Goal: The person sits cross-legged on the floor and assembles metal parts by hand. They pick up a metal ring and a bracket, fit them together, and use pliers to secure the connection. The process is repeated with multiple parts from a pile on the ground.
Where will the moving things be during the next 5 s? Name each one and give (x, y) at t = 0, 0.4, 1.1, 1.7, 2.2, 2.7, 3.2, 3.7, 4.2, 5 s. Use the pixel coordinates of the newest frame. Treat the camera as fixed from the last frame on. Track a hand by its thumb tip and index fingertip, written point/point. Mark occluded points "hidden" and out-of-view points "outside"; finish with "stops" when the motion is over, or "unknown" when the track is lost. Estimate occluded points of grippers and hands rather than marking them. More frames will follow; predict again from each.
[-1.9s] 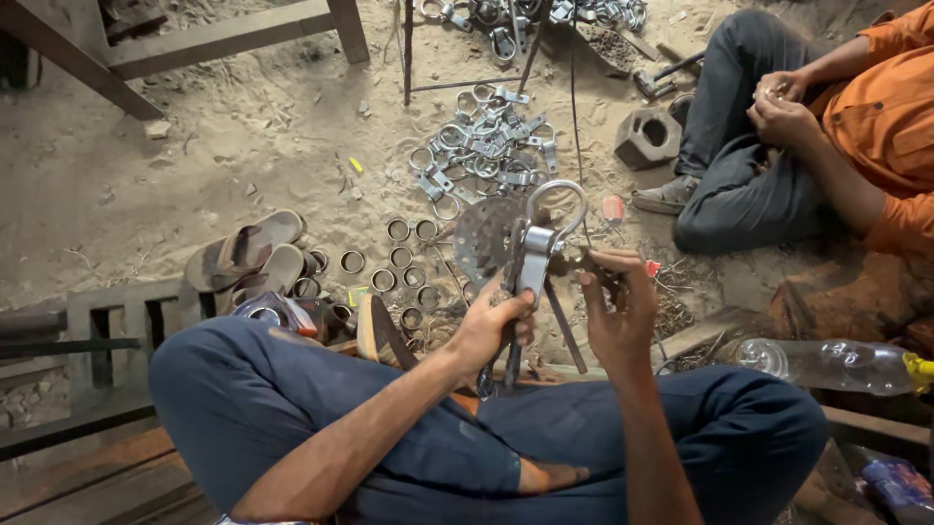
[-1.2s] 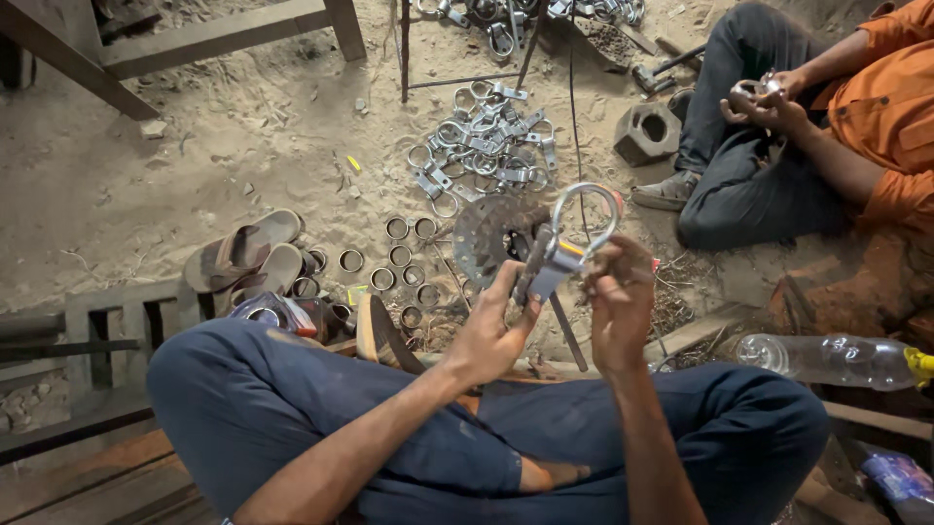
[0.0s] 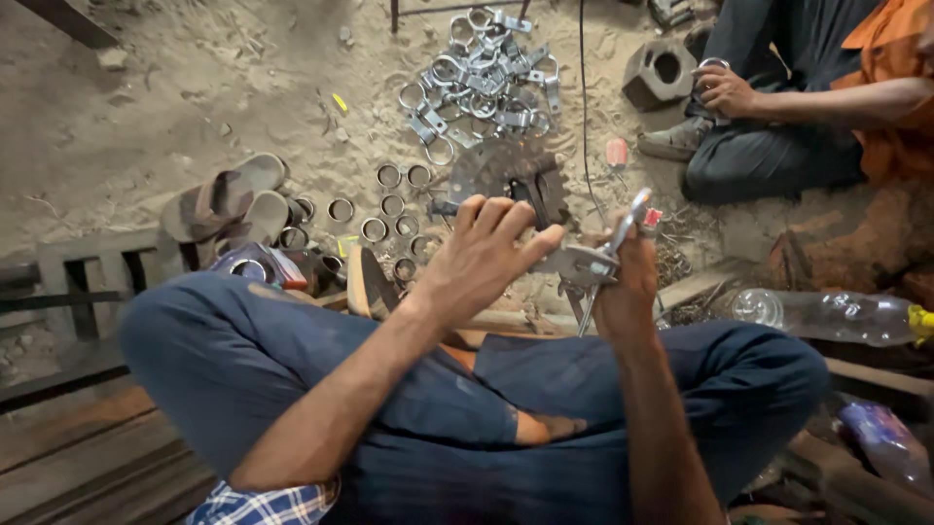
shiny metal ring with bracket: (613, 251) (600, 260) (595, 258) (568, 216) (536, 200) (559, 205) (568, 211) (564, 228) (557, 227) (527, 173)
pliers with wrapped handles: (552, 260) (547, 265) (544, 266) (525, 253) (501, 263) (521, 247) (527, 247) (519, 260) (517, 255) (501, 215)
small dark wrench: hidden hidden hidden (595, 244) (573, 217) hidden hidden hidden hidden (612, 246)
left hand: (518, 256)/(555, 230) (521, 260)/(554, 233) (519, 257)/(545, 234) (515, 278)/(530, 245) (510, 274)/(523, 242) (511, 274)/(523, 235) (529, 261)/(529, 231) (512, 272)/(519, 233) (508, 270)/(516, 226) (490, 232)/(494, 198)
right hand: (638, 231)/(617, 227) (616, 231)/(593, 243) (613, 234)/(583, 247) (627, 227)/(577, 233) (573, 236)/(589, 212) (578, 243)/(588, 244) (581, 254)/(589, 254) (579, 272)/(590, 273) (581, 269)/(589, 266) (607, 249)/(555, 249)

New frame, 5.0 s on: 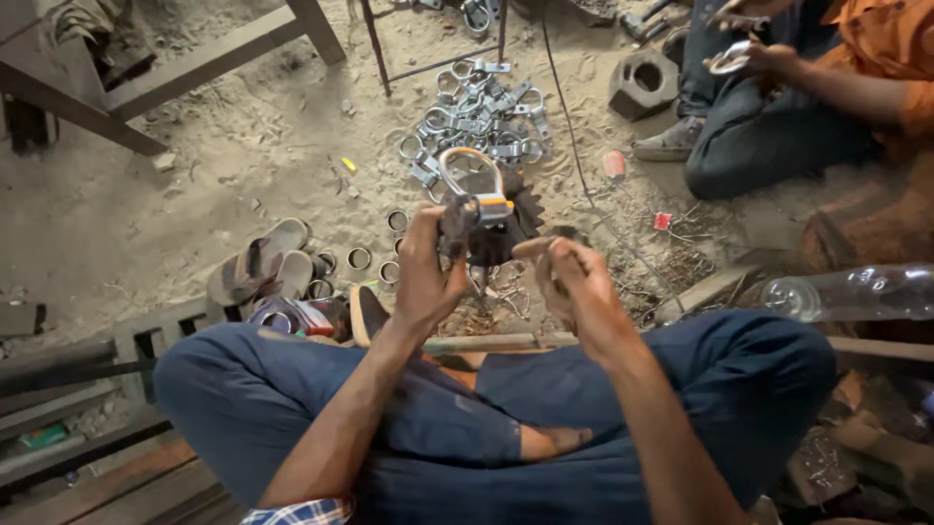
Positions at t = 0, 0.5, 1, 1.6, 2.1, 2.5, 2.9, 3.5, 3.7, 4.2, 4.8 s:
shiny metal ring with bracket: (480, 190) (542, 226) (609, 213) (590, 215) (468, 240) (473, 257) (482, 263) (458, 253) (455, 246) (448, 238) (466, 225)
pliers with wrapped handles: (457, 230) (516, 267) (541, 343) (569, 430) (540, 432) stops
small dark wrench: (566, 244) hidden hidden hidden (490, 255) hidden hidden hidden hidden (518, 272) (558, 243)
left hand: (457, 248)/(452, 216) (513, 282)/(508, 256) (525, 378)/(543, 338) (542, 456)/(571, 416) (455, 232)/(470, 239) (462, 241)/(480, 246) (473, 245)/(490, 252) (436, 251)/(454, 242) (439, 256)/(422, 230) (433, 226)/(436, 221) (416, 211)/(425, 204)
right hand: (557, 247)/(518, 254) (584, 232)/(541, 248) (632, 206)/(612, 213) (611, 209)/(594, 223) (508, 252)/(496, 231) (497, 272)/(497, 262) (502, 277)/(499, 257) (470, 283)/(472, 266) (469, 276)/(459, 282) (486, 271)/(484, 272) (511, 246)/(516, 256)

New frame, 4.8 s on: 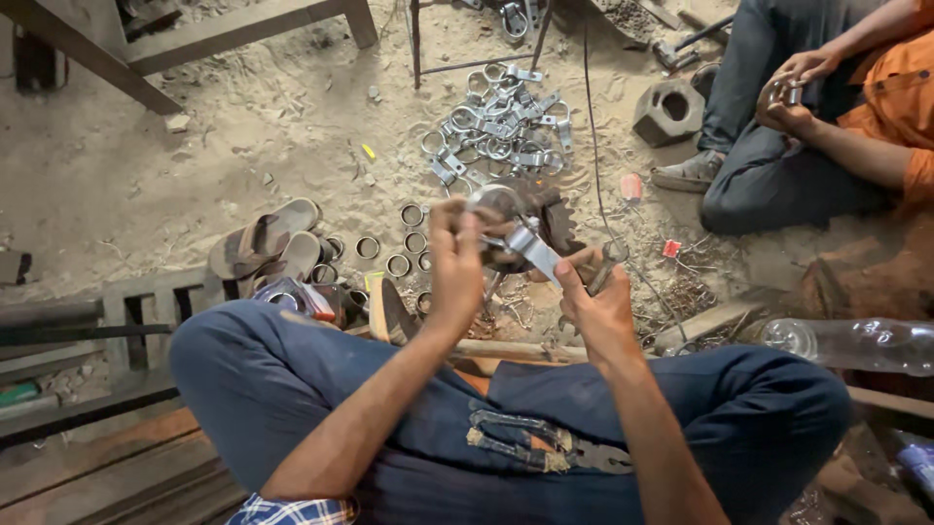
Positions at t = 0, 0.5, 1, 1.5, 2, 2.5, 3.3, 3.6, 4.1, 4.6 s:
shiny metal ring with bracket: (517, 233) (630, 213) (602, 225) (624, 271) hidden hidden hidden hidden hidden hidden
small dark wrench: (607, 262) (664, 264) (652, 290) hidden hidden hidden hidden hidden hidden hidden
left hand: (470, 213)/(478, 207) (608, 427)/(599, 298) (570, 482)/(536, 432) (531, 305)/(560, 279) (549, 374)/(564, 347) (564, 454)/(570, 450) (541, 467)/(556, 410) (457, 401)/(467, 346) (406, 354)/(407, 331) (411, 305)/(413, 298)
right hand: (560, 260)/(562, 269) (645, 245)/(641, 247) (624, 264)/(629, 268) (642, 266)/(647, 259) outside (665, 238)/(668, 225) (702, 193)/(800, 153) (621, 209)/(670, 172) (622, 216)/(645, 184) (604, 225)/(609, 223)

